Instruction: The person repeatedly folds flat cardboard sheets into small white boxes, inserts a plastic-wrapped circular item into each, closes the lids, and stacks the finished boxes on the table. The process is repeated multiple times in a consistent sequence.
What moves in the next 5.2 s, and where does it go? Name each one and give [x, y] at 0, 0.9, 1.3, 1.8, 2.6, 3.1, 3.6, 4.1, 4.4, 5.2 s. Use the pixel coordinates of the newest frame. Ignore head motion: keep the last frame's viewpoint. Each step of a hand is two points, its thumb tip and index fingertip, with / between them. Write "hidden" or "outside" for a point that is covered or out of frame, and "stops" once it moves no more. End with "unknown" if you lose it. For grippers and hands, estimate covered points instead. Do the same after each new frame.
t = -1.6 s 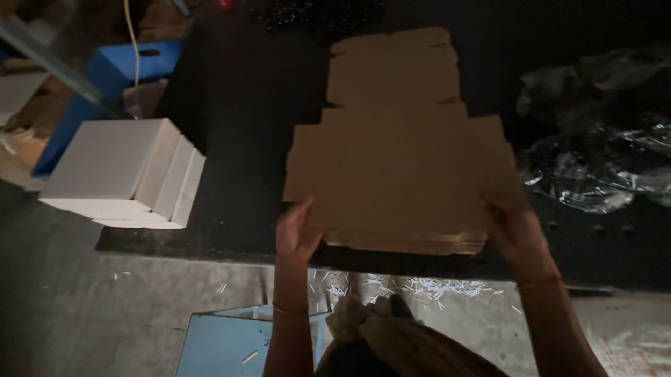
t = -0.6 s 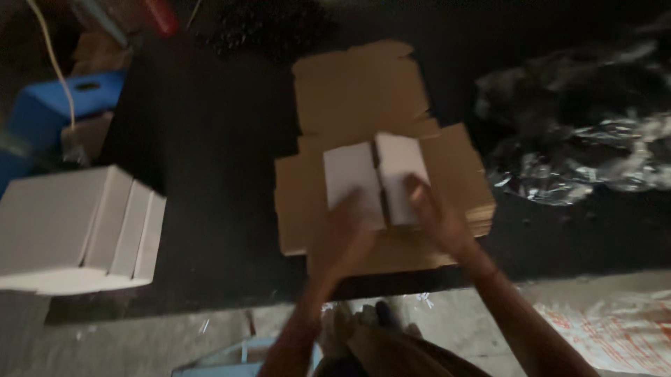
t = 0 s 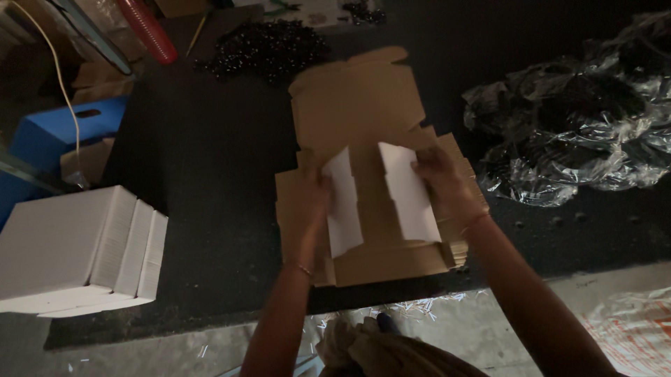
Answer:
white folding cardboard box: [372, 191] [376, 200] [368, 198] [370, 197] [376, 197] [377, 204] [379, 203] [382, 203] [377, 205] [364, 202]
left hand: [324, 181]/[314, 172] [321, 155]/[321, 154] [275, 280]/[279, 268] [346, 277]/[346, 248] [310, 145]/[315, 147] [310, 174]/[314, 169] [322, 186]/[304, 170] [350, 190]/[320, 178] [340, 194]/[314, 190] [308, 202]/[290, 183]
right hand: [421, 167]/[423, 154] [412, 122]/[422, 121] [514, 222]/[488, 231] [411, 299]/[401, 278] [417, 251]/[409, 246] [419, 253]/[407, 248] [416, 263]/[394, 250] [387, 269]/[367, 252] [371, 272]/[371, 250] [360, 266]/[357, 245]

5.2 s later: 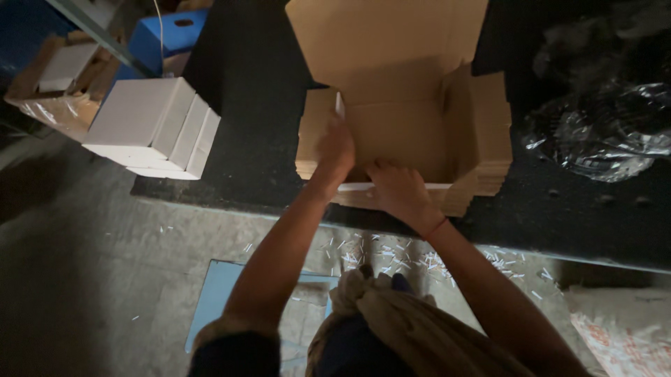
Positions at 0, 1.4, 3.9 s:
white folding cardboard box: [396, 138] [406, 138] [397, 122]
left hand: [342, 128]/[330, 106] [473, 170]/[464, 101] [287, 117]/[274, 94]
right hand: [369, 194]/[372, 174] [476, 116]/[466, 124] [660, 105]/outside

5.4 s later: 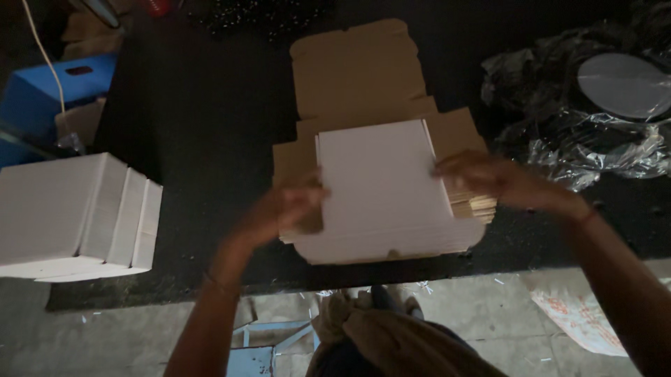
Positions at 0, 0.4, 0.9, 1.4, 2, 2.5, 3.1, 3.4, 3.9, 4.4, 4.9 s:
white folding cardboard box: [381, 183] [381, 180] [378, 127] [377, 127] [376, 125] [383, 122] [384, 121] [384, 121] [385, 117] [380, 116] [380, 123]
left hand: [322, 212]/[328, 191] [346, 244]/[333, 199] [316, 115]/[276, 71] [300, 87]/[287, 99] [296, 59]/[295, 79] [307, 56]/[303, 76] [306, 67]/[302, 72] [305, 85]/[307, 79] [324, 150]/[309, 108] [308, 134]/[309, 118] [331, 135]/[315, 94]
right hand: [458, 188]/[438, 171] [440, 236]/[433, 183] [457, 98]/[465, 59] [478, 77]/[467, 73] [464, 60]/[456, 54] [479, 71]/[471, 58] [482, 80]/[476, 66] [481, 93]/[477, 74] [466, 128]/[474, 94] [463, 133]/[476, 98] [480, 215]/[470, 208]

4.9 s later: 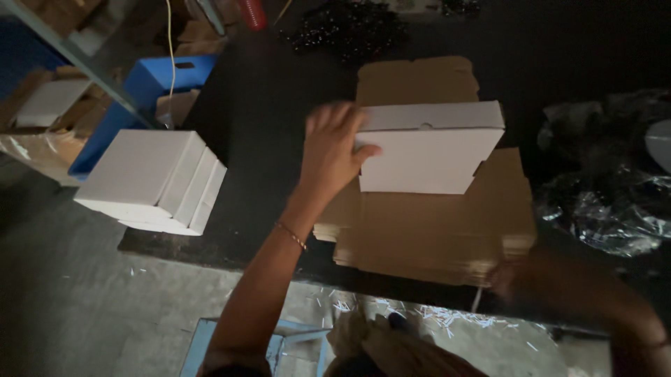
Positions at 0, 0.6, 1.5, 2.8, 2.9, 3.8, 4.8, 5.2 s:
white folding cardboard box: [421, 147] [387, 238] [112, 161] [143, 154] stops
left hand: [377, 151]/[370, 114] [338, 262]/[344, 258] [110, 185]/[76, 182] [335, 220]/[321, 202] [328, 215]/[315, 200] [409, 236]/[393, 204] [367, 172]/[370, 172] [374, 171]/[374, 154]
right hand: [507, 255]/[499, 247] [483, 230]/[453, 228] [185, 116]/[197, 112] [520, 225]/[533, 221] [523, 221]/[527, 215] [445, 227]/[468, 197] [508, 171]/[497, 166] [471, 175]/[478, 157]

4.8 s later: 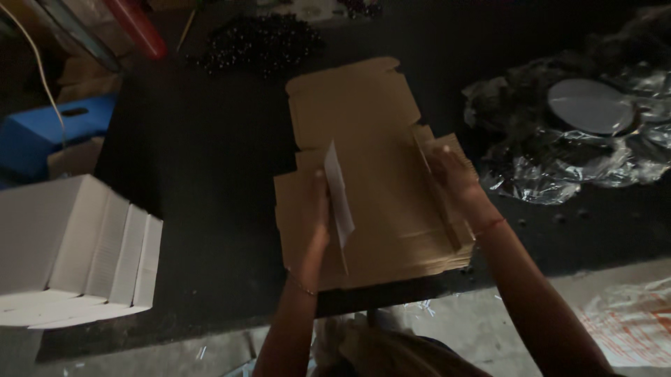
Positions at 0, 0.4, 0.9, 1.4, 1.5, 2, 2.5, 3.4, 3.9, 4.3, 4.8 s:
left hand: [319, 187]/[321, 186] [326, 185]/[321, 168] [350, 172]/[347, 162] [288, 156]/[301, 154] [265, 195]/[274, 182] [366, 290]/[358, 260] [316, 272]/[315, 249] [310, 185]/[303, 166] [326, 179]/[309, 160] [349, 187]/[319, 189] [317, 185]/[297, 183]
right hand: [443, 155]/[432, 153] [415, 167]/[416, 149] [399, 164]/[399, 151] [456, 127]/[439, 140] [490, 147]/[465, 160] [422, 293]/[419, 277] [414, 261]/[398, 250] [416, 257]/[401, 249] [411, 257]/[399, 251] [404, 259]/[393, 252] [388, 257]/[381, 250]

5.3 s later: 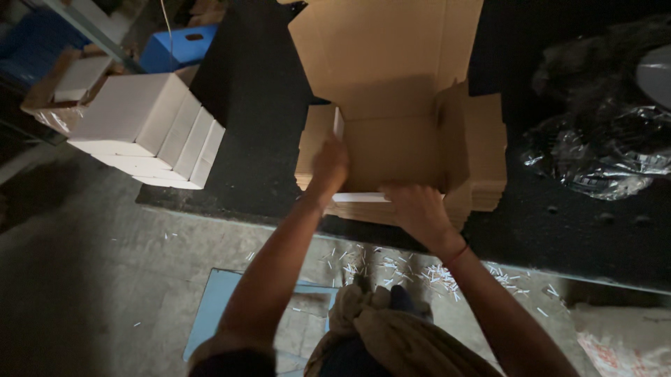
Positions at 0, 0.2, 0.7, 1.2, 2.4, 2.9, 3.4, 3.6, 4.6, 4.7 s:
white folding cardboard box: [393, 147] [393, 146] [396, 143] [405, 152] [410, 175] [401, 170] [385, 163] [386, 159] [401, 141] [401, 141]
plastic-wrapped round item with grey face: [656, 75] [656, 75] [656, 75] [656, 75] [656, 75] [656, 75] outside outside [400, 148] [398, 149]
left hand: [339, 144]/[332, 137] [337, 155]/[331, 137] [438, 176]/[424, 103] [469, 192]/[464, 125] [463, 137]/[475, 144] [460, 143]/[474, 147] [440, 141]/[456, 138] [435, 141]/[457, 127] [315, 98]/[307, 82] [324, 92]/[307, 70]
right hand: [394, 202]/[382, 192] [394, 201]/[384, 192] [494, 140]/[491, 131] [479, 138]/[472, 157] [478, 179]/[484, 177] [465, 180]/[473, 175] outside outside [427, 186]/[417, 175] [449, 167]/[435, 157]

